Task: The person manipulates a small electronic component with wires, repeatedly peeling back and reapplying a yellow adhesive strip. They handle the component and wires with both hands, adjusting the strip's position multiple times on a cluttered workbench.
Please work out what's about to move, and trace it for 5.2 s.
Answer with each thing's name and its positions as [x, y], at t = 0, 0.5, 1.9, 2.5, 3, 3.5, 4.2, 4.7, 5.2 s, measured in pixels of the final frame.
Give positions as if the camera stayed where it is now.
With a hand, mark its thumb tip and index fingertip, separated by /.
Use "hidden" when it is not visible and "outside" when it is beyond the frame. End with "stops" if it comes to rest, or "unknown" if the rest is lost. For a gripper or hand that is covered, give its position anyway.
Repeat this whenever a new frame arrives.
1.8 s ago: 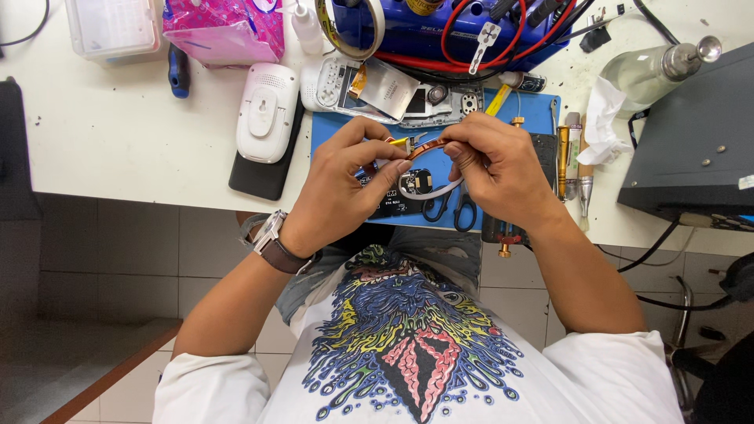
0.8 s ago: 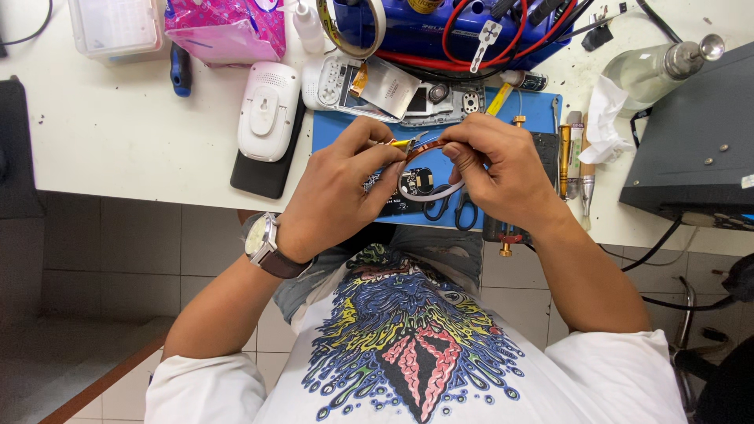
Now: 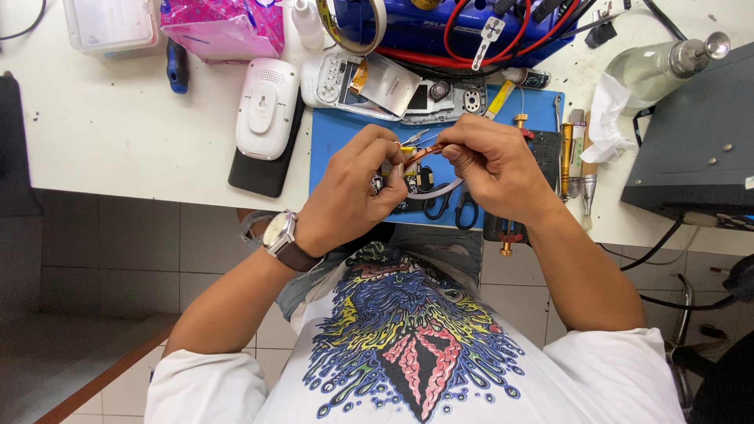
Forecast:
thin roll of amber tape: [431, 172] [430, 178] [427, 165] [407, 173] [411, 162] [398, 163] [401, 179] [444, 184] [430, 179]
small silver and yellow battery with wires: [406, 155] [408, 165] [409, 131] [404, 108] [415, 101] [397, 102] [423, 116] [468, 139] [461, 156]
black-handled scissors: [454, 200] [454, 200] [454, 200] [454, 200] [460, 188] [453, 190] [483, 137] [493, 120] [470, 129]
left hand: [398, 166]/[398, 169] [397, 172]/[401, 176] [409, 139]/[411, 142] [384, 105]/[394, 110] [402, 98]/[405, 102] [377, 91]/[384, 97] [416, 101]/[416, 109] [454, 123]/[460, 127] [418, 132]/[425, 124]
right hand: [448, 138]/[429, 144] [445, 142]/[431, 152] [443, 160]/[432, 156] [417, 198]/[414, 195] [446, 199]/[460, 184] [449, 209]/[465, 181] [485, 168]/[483, 123] [475, 137]/[531, 81] [478, 149]/[476, 114]

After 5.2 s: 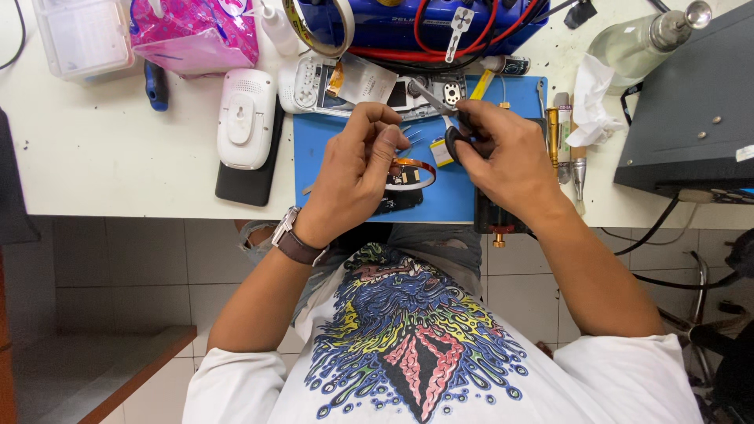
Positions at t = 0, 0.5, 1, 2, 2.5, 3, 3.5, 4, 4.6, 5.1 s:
thin roll of amber tape: [408, 175] [406, 167] [401, 166] [389, 162] [382, 162] [378, 165] [370, 163] [299, 164] [310, 178] [305, 164]
black-handled scissors: [449, 121] [445, 125] [437, 122] [452, 123] [448, 171] [445, 174] [443, 165] [381, 141] [370, 132] [384, 144]
left hand: [391, 130]/[399, 121] [407, 161]/[417, 113] [414, 169]/[409, 117] [400, 158]/[412, 137] [392, 160]/[413, 139] [387, 162]/[416, 142] [377, 161]/[404, 135] [307, 168]/[299, 113] [288, 157]/[297, 122] [290, 148]/[242, 101]
right hand: [460, 142]/[455, 106] [436, 153]/[454, 84] [419, 149]/[426, 82] [437, 154]/[444, 104] [453, 198]/[444, 172] [443, 199]/[429, 169] [450, 188]/[431, 155] [398, 160]/[387, 138] [388, 147]/[375, 128] [402, 159]/[390, 139]

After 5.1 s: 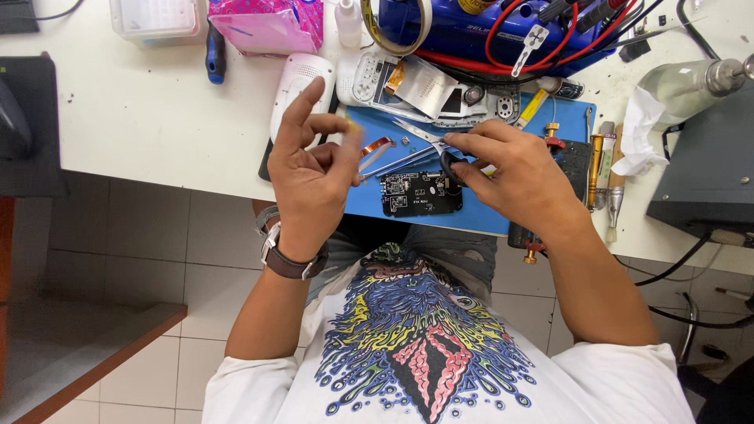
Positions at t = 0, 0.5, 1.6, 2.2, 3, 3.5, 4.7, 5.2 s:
thin roll of amber tape: [370, 155] [375, 158] [363, 161] [422, 164] [507, 156] [516, 142] [507, 132] [495, 123]
black-handled scissors: [439, 146] [454, 152] [379, 151] [388, 151] stops
left hand: [358, 137]/[321, 84] [338, 132]/[303, 79] [338, 155]/[302, 90] [405, 166]/[415, 95] [480, 153]/[488, 87] [499, 159]/[504, 99] [490, 161]/[494, 94] [491, 167]/[492, 107]
right hand: [454, 164]/[446, 142] [474, 173]/[463, 151] [402, 160]/[401, 154] [453, 136]/[454, 132] [535, 157]/[532, 167] [508, 173]/[535, 126] [507, 163]/[519, 144] [520, 153]/[523, 148]

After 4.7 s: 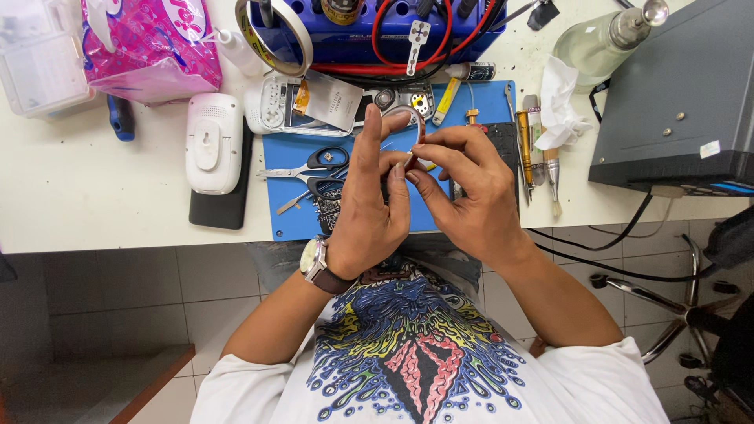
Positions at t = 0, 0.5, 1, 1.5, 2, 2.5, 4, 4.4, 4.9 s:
thin roll of amber tape: [398, 137] [383, 130] [375, 131] [379, 129] [385, 124] [402, 132] [432, 149] [444, 152] [459, 149]
left hand: [395, 166]/[367, 104] [398, 172]/[366, 119] [396, 170]/[374, 124] [409, 165]/[419, 129] [413, 160]/[423, 146] [419, 153]/[424, 153] [421, 143]/[423, 146] [410, 122]/[420, 100] [426, 164]/[417, 147]
right hand: [410, 166]/[411, 146] [417, 154]/[418, 149] [420, 151]/[415, 160] [421, 151]/[417, 160] [429, 143]/[426, 154] [430, 145]/[424, 149] [429, 163]/[421, 156] [448, 156]/[443, 157] [470, 155]/[463, 154]

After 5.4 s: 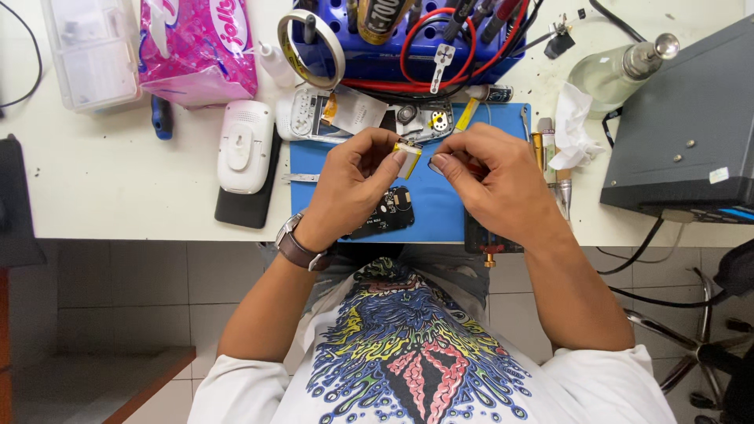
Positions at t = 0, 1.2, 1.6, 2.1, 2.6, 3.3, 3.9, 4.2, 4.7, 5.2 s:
thin roll of amber tape: [450, 168] [428, 179] [425, 179] [424, 180] [421, 179] [415, 181] [408, 173] [413, 174] [416, 179] [413, 184]
small silver and yellow battery with wires: [405, 160] [390, 165] [388, 166] [386, 167] [385, 167] [383, 164] [378, 167] [379, 171] stops
left hand: [400, 152]/[403, 145] [392, 158]/[398, 150] [388, 156]/[397, 147] [378, 154]/[391, 147] [386, 158]/[394, 150] [380, 150]/[383, 155] [366, 145]/[372, 154] [366, 147]/[372, 158] stops
right hand: [440, 147]/[437, 153] [410, 155]/[409, 162] [411, 155]/[408, 162] [407, 158]/[406, 166] [406, 158]/[403, 167] [394, 162]/[394, 168] [395, 165]/[389, 162] [398, 165]/[392, 161] [405, 164]/[395, 166] [403, 164]/[395, 167]

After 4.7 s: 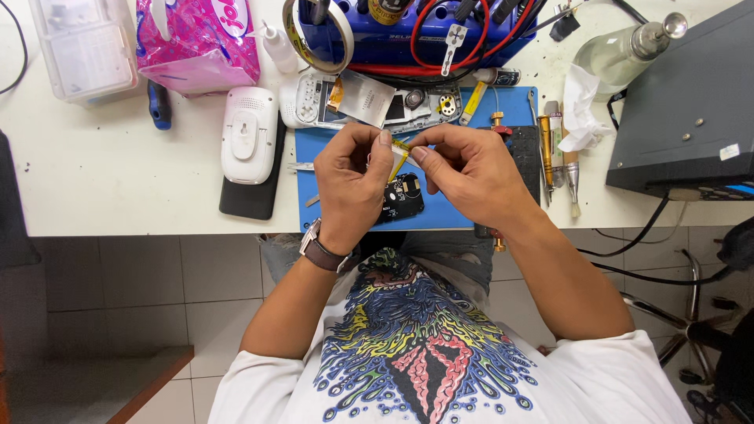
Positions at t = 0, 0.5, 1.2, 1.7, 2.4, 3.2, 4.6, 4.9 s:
thin roll of amber tape: [430, 165] [427, 170] [432, 171] [449, 172] [428, 166] [319, 170] [342, 146] [358, 154]
small silver and yellow battery with wires: [397, 159] [397, 160] [388, 162] [418, 169] [392, 170] [287, 158] [318, 114] [329, 124]
black-handled scissors: [305, 166] [305, 166] [305, 166] [305, 166] [305, 166] [336, 170] [357, 183] [357, 179]
left hand: [383, 133]/[390, 143] [381, 134]/[390, 145] [411, 153]/[405, 145] [424, 148]/[426, 149] [390, 142]/[394, 158] [274, 130]/[290, 134] [311, 96]/[300, 120] [324, 102]/[315, 125]
right hand: [419, 150]/[408, 152] [416, 151]/[408, 154] [421, 153]/[411, 157] [438, 157]/[430, 161] [426, 162]/[412, 154] [359, 177]/[350, 168] [375, 196]/[338, 189] [373, 191]/[339, 183]

